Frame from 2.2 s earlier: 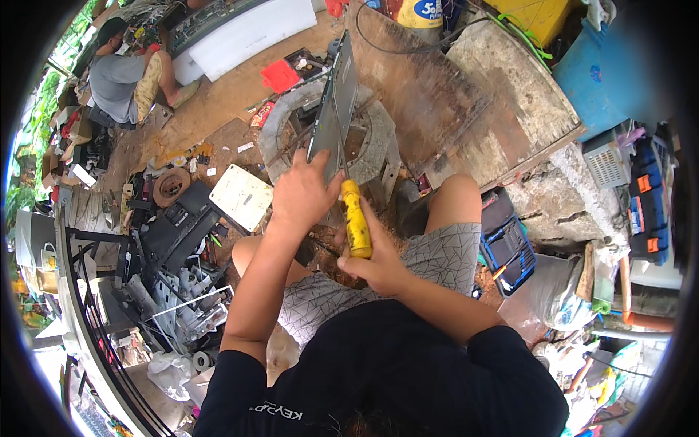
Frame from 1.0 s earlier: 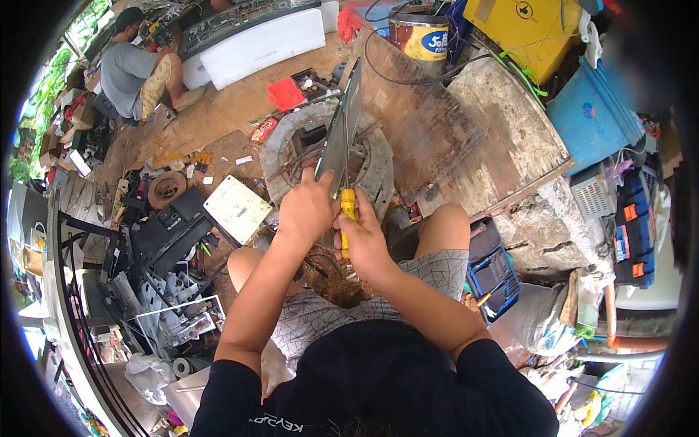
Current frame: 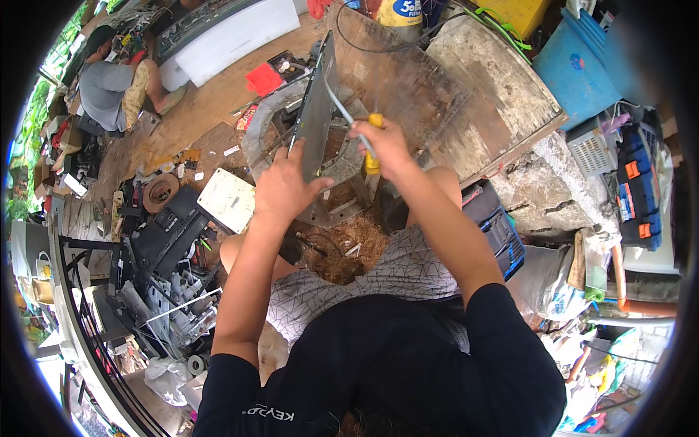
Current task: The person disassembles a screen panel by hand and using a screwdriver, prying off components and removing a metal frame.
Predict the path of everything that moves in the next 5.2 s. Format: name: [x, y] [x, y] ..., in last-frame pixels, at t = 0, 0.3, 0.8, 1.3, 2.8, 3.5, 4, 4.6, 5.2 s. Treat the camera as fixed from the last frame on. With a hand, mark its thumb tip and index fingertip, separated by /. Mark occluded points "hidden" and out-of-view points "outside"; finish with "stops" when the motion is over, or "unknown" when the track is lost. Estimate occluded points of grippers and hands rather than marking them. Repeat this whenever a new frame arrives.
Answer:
gray screen panel: [317, 111] [320, 110] [317, 110] [319, 137] [310, 132] [307, 127] [306, 118] [307, 116] [311, 127]
yellow-handled screwdriver: [376, 122] [395, 110] [450, 101] [536, 291] [388, 174] [369, 182] [371, 163] [378, 128] [391, 142]
long narrow circuit board strip: [347, 116] [364, 108] [411, 92] [513, 274] hidden hidden hidden hidden hidden
left hand: [326, 177]/[299, 140] [324, 174]/[301, 138] [311, 172]/[293, 139] [299, 162]/[286, 129] [297, 145]/[291, 135] [296, 144]/[291, 137] [300, 142]/[295, 137] [298, 132]/[295, 134] [295, 130]/[291, 135]
right hand: [353, 123]/[353, 122] [374, 112]/[372, 115] [439, 107]/[432, 108] [521, 310]/[526, 303] [420, 206]/[416, 180] [403, 212]/[396, 188] [420, 187]/[407, 163] [435, 139]/[418, 110] [421, 169]/[418, 147]

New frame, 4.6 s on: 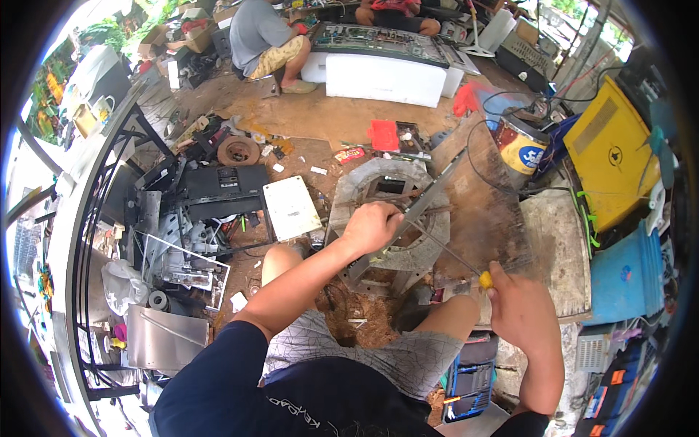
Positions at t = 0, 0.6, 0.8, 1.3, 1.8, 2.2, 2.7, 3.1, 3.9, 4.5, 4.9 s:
gray screen panel: [415, 210] [413, 220] [416, 220] [416, 219] [412, 220] [402, 224] [406, 219] [407, 220] [413, 222] [404, 217] [402, 215]
yellow-handled screwdriver: [464, 263] [457, 270] [450, 269] [447, 261] [483, 246] [480, 232] [478, 250] [456, 243] [506, 213] [467, 226] [469, 225]
left hand: [401, 217]/[396, 215] [401, 214]/[394, 214] [401, 215]/[394, 213] [401, 217]/[393, 216] [399, 216]/[393, 216] [416, 193]/[407, 191] [416, 187]/[410, 184] [418, 189]/[414, 183] [434, 205]/[424, 192] [428, 178]/[420, 173] [433, 169]/[424, 165]
right hand: [495, 296]/[498, 268] [464, 304]/[473, 285] [456, 303]/[465, 285] [451, 296]/[459, 278] [505, 269]/[501, 252] [507, 257]/[503, 241] [483, 276]/[489, 258] [461, 278]/[468, 260] [518, 237]/[517, 220] [470, 254]/[476, 239] [474, 252]/[479, 237]

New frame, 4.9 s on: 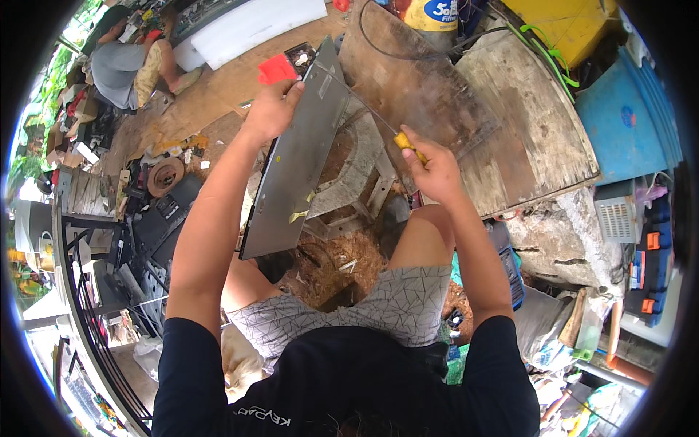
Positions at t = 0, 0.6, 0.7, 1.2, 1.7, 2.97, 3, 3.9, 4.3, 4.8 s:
gray screen panel: [298, 153] [296, 152] [298, 153] [302, 153] [302, 154] [285, 142] [285, 140] [280, 170] [284, 134] [280, 125]
yellow-handled screwdriver: [382, 120] [398, 95] [400, 98] [410, 98] [407, 91] [405, 120] [397, 124] [324, 217] [332, 201] [387, 153]
left hand: [300, 85]/[295, 85] [313, 68]/[302, 70] [320, 63]/[307, 65] [317, 60]/[311, 60] [322, 60]/[315, 56] [286, 42]/[286, 37] [281, 40]/[282, 35] [231, 52]/[228, 53] [245, 44]/[232, 33] [258, 108]/[240, 84]
right hand: [406, 151]/[404, 129] [434, 118]/[426, 99] [436, 122]/[431, 104] [437, 127]/[436, 103] [432, 121]/[430, 98] [395, 153]/[397, 144] [388, 159]/[390, 148] [317, 271]/[328, 238] [319, 247]/[336, 213] [373, 190]/[389, 161]

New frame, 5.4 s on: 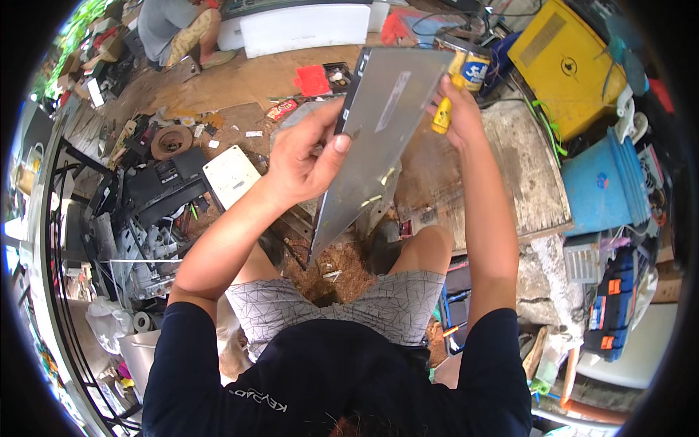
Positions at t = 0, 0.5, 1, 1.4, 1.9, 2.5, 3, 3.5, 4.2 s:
gray screen panel: [376, 142] [368, 135] [365, 136] [351, 143] [354, 147] [352, 151] [353, 150] [349, 143] [349, 139]
yellow-handled screwdriver: [453, 82] [473, 86] [476, 84] [486, 126] [426, 69] [398, 66] [395, 65] [396, 60] [449, 190]
left hand: [346, 136]/[346, 99] [311, 139]/[305, 121] [304, 130]/[303, 118] [299, 121]/[299, 105] [295, 119]/[298, 104] [295, 127]/[296, 113] [293, 122]/[296, 105] [291, 122]/[303, 103] [289, 115]/[301, 92]
right hand: [444, 79]/[439, 74] [455, 87]/[454, 82] [462, 86]/[459, 82] [456, 150]/[461, 136] [407, 99]/[420, 77] [385, 89]/[399, 72] [383, 88]/[398, 67] [385, 86]/[395, 65] [458, 261]/[470, 218]

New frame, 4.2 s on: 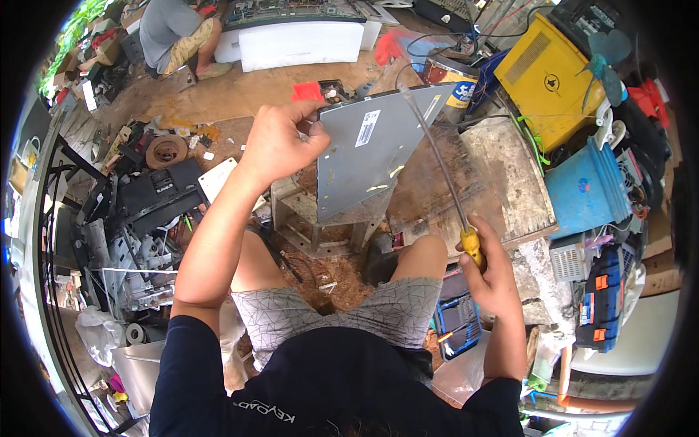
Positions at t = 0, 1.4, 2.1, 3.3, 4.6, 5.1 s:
gray screen panel: [369, 151] [378, 150] [377, 148] [368, 143] [375, 136] [382, 138]
yellow-handled screwdriver: [453, 197] [464, 187] [470, 191] [489, 158] [504, 65] [501, 82]
left hand: [315, 126]/[326, 106] [308, 125]/[326, 106] [309, 128]/[328, 106] [323, 144]/[341, 114] [367, 143]/[366, 111] [359, 139]/[338, 89]
right hand: [463, 258]/[472, 220] [485, 236]/[491, 209] [492, 242]/[498, 212] [520, 204]/[517, 167] [558, 93]/[549, 71] [549, 117]/[538, 89]

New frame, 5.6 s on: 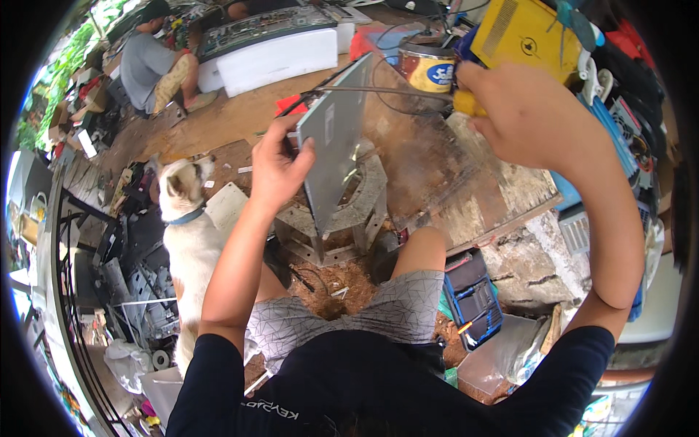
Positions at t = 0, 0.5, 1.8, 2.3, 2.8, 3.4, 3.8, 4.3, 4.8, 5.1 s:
gray screen panel: [333, 144] [341, 151] [366, 173] [365, 183] [360, 184] [349, 189] stops
yellow-handled screwdriver: [426, 95] [395, 112] [455, 103] [473, 148] [461, 157] [423, 232] [372, 238] [369, 235] [371, 230] [372, 225]
left hand: [309, 143]/[302, 123] [350, 152]/[347, 120] [331, 220]/[328, 208] [331, 169]/[325, 168] [341, 173]/[329, 180] [338, 179]/[328, 183] [340, 179]/[322, 179] stops
right hand: [487, 109]/[479, 86] [360, 153]/[395, 113] [442, 62]/[443, 62] [461, 124]/[461, 130] [452, 133]/[453, 139] [431, 245]/[429, 223] [404, 271]/[393, 246] [399, 265]/[389, 242] [402, 255]/[392, 234] [408, 247]/[398, 227]

